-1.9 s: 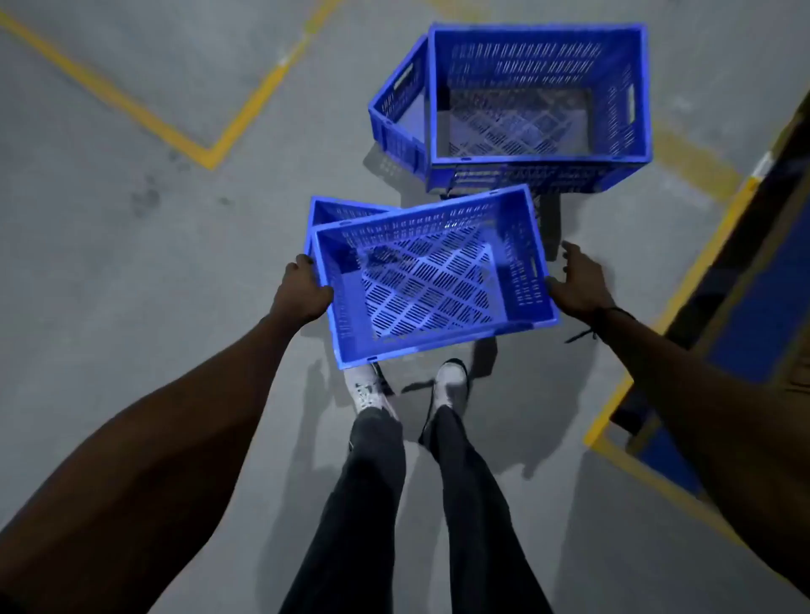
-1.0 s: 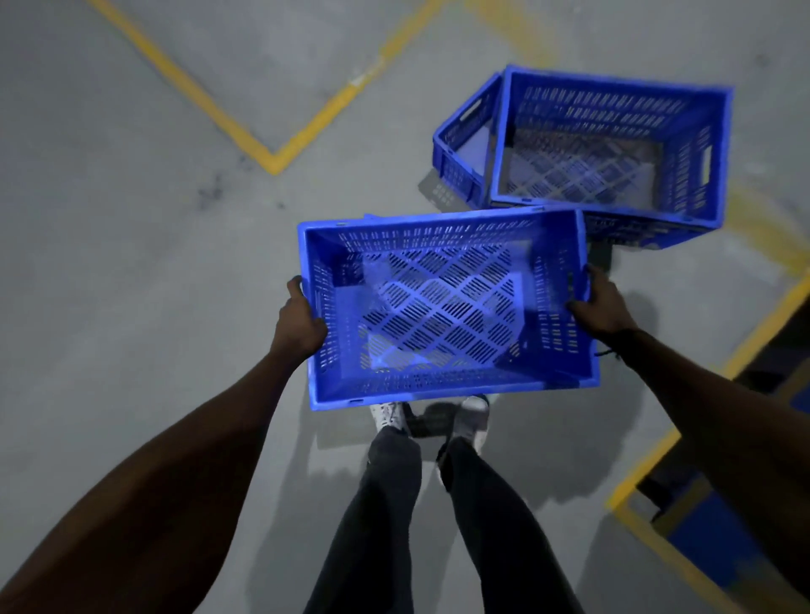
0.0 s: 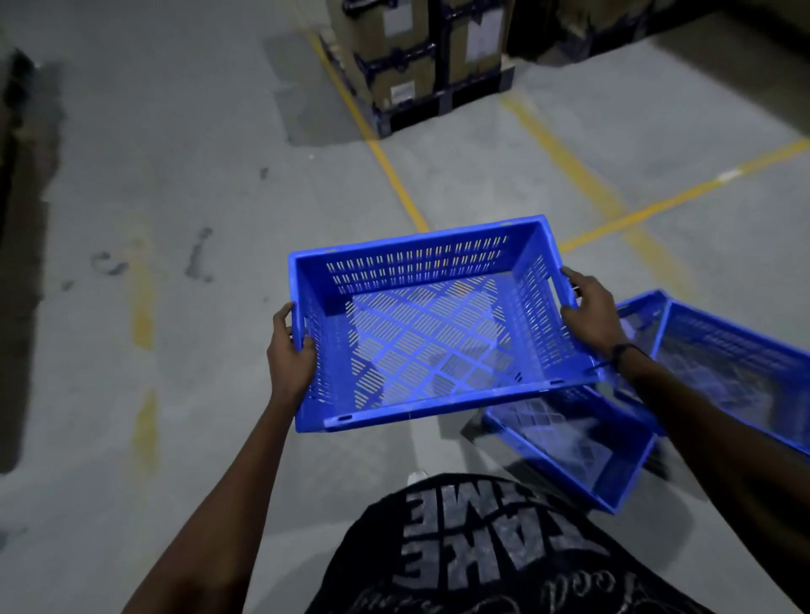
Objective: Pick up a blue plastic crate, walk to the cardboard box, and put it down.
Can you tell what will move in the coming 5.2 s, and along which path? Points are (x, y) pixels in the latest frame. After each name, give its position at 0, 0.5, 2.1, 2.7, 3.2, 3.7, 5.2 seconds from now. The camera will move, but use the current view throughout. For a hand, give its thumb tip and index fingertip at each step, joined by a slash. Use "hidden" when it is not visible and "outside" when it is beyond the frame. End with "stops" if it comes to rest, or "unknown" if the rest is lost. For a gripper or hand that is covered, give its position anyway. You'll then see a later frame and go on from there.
blue plastic crate: (438, 327) (437, 250) (494, 52) (481, 102) (474, 125) (467, 145) (469, 144)
left hand: (308, 339)/(296, 307) (329, 228)/(320, 199) (437, 23)/(428, 9) (441, 87)/(432, 73) unknown
right hand: (569, 312)/(567, 272) (549, 224)/(550, 194) outside (528, 52)/(522, 42) unknown

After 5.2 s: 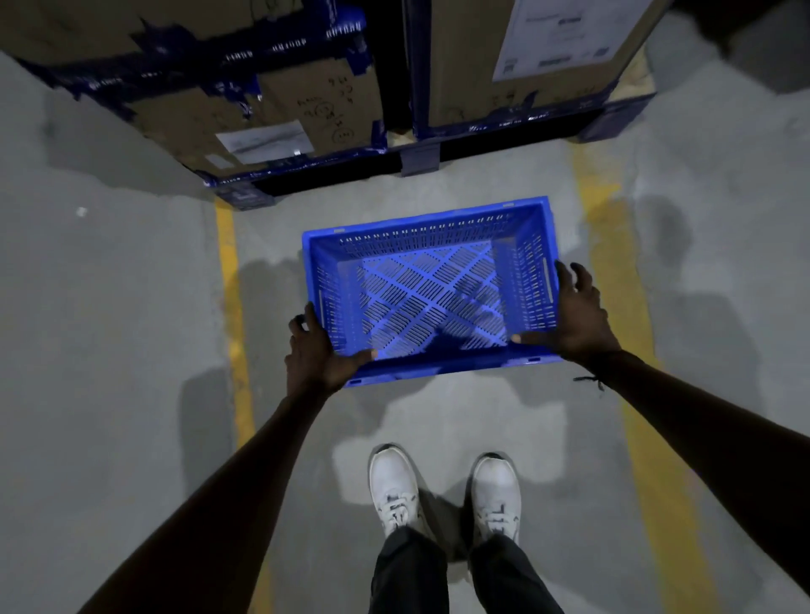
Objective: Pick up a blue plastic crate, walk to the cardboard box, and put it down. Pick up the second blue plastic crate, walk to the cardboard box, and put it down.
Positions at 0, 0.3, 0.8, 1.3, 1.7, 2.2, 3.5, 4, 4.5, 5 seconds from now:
left hand: (381, 354)/(311, 305) (372, 343)/(259, 254) unknown
right hand: (510, 341)/(554, 261) (602, 317)/(697, 167) unknown

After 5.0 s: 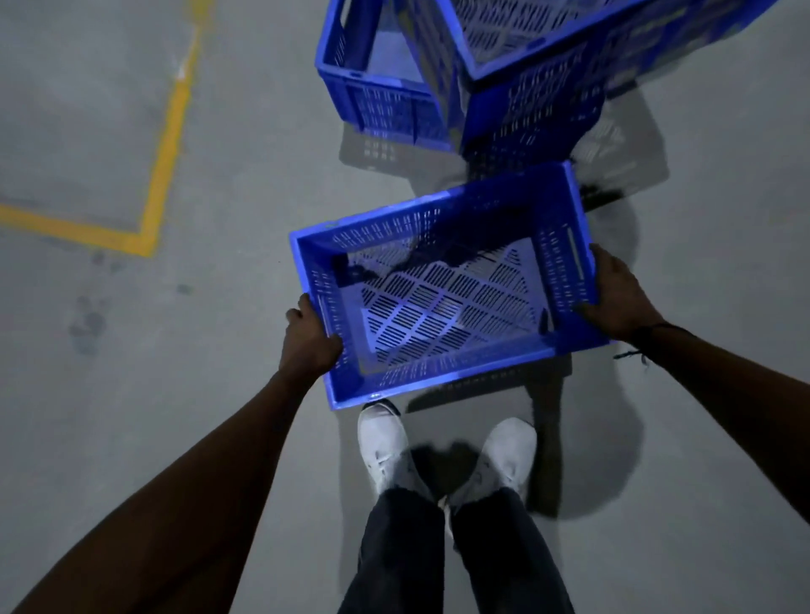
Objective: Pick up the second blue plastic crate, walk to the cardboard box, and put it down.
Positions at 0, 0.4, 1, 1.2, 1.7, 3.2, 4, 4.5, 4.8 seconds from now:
blue plastic crate: (445, 286) (447, 287) (325, 345) (74, 412) hidden hidden outside outside outside
left hand: (335, 339)/(309, 304) (335, 333)/(307, 290) outside unknown
right hand: (565, 304)/(593, 250) (562, 294)/(590, 238) (607, 365)/(627, 213) (533, 481)/(544, 19) unknown

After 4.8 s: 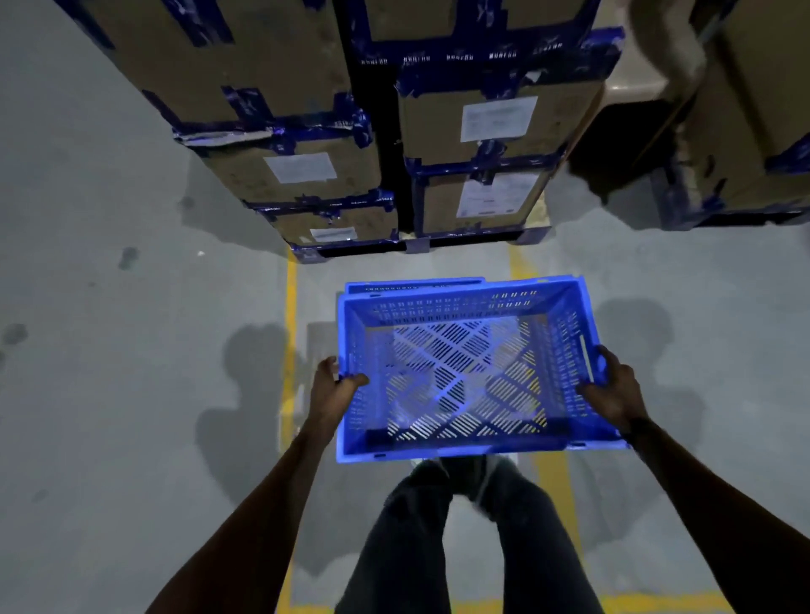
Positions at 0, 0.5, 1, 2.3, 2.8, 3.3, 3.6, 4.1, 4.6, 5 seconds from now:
blue plastic crate: (473, 370) (467, 351) (460, 347) (417, 309) stops
left hand: (367, 384)/(354, 372) (388, 370)/(371, 362) (404, 375)/(372, 351) (367, 372)/(335, 315) (370, 366)/(331, 313) (368, 367)/(331, 315) (374, 359)/(329, 317) stops
right hand: (577, 391)/(593, 358) (546, 378)/(558, 334) (539, 386)/(547, 340) (465, 329)/(500, 306) unknown

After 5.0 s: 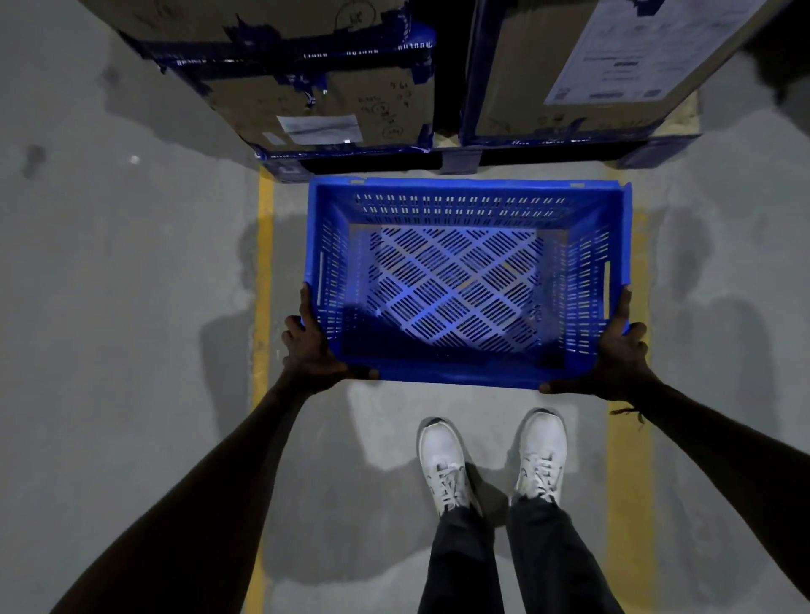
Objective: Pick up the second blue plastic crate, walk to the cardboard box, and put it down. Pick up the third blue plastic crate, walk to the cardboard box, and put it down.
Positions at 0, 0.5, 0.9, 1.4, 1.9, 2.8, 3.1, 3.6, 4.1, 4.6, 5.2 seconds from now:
left hand: (382, 374)/(303, 288) (383, 380)/(311, 316) (380, 411)/(307, 376) unknown
right hand: (539, 393)/(611, 285) (555, 387)/(628, 289) (687, 400)/(719, 309) unknown

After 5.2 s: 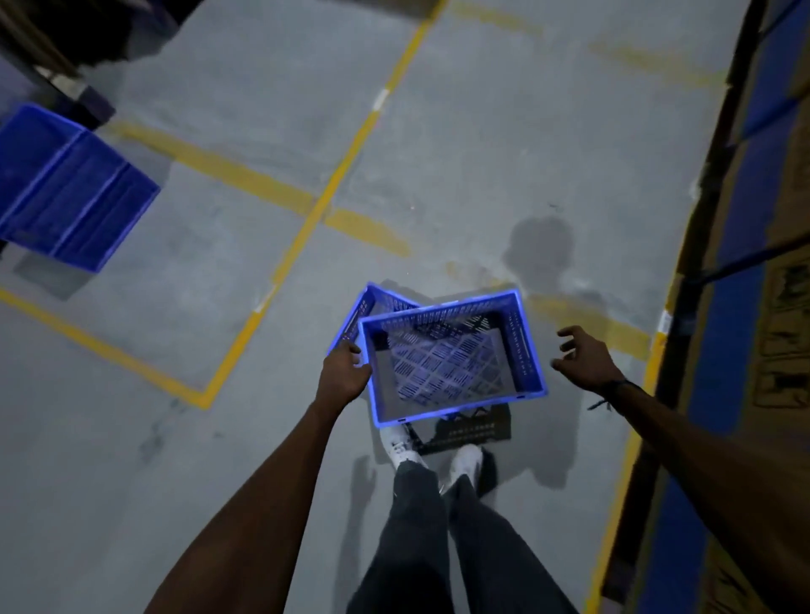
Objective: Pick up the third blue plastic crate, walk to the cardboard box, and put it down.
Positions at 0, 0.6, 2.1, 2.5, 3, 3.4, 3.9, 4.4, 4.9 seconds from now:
blue plastic crate with dusty base: (451, 358) (448, 361) (267, 398) (113, 428) (29, 377) outside outside outside outside
left hand: (371, 368)/(358, 359) (378, 380)/(364, 372) (50, 502)/(28, 468) outside outside outside outside outside outside
right hand: (550, 364)/(560, 337) (521, 361)/(531, 337) (390, 322)/(412, 311) (203, 325)/(207, 313) (166, 277)/(173, 265) (79, 174)/(73, 160) (25, 100)/(1, 84) outside outside

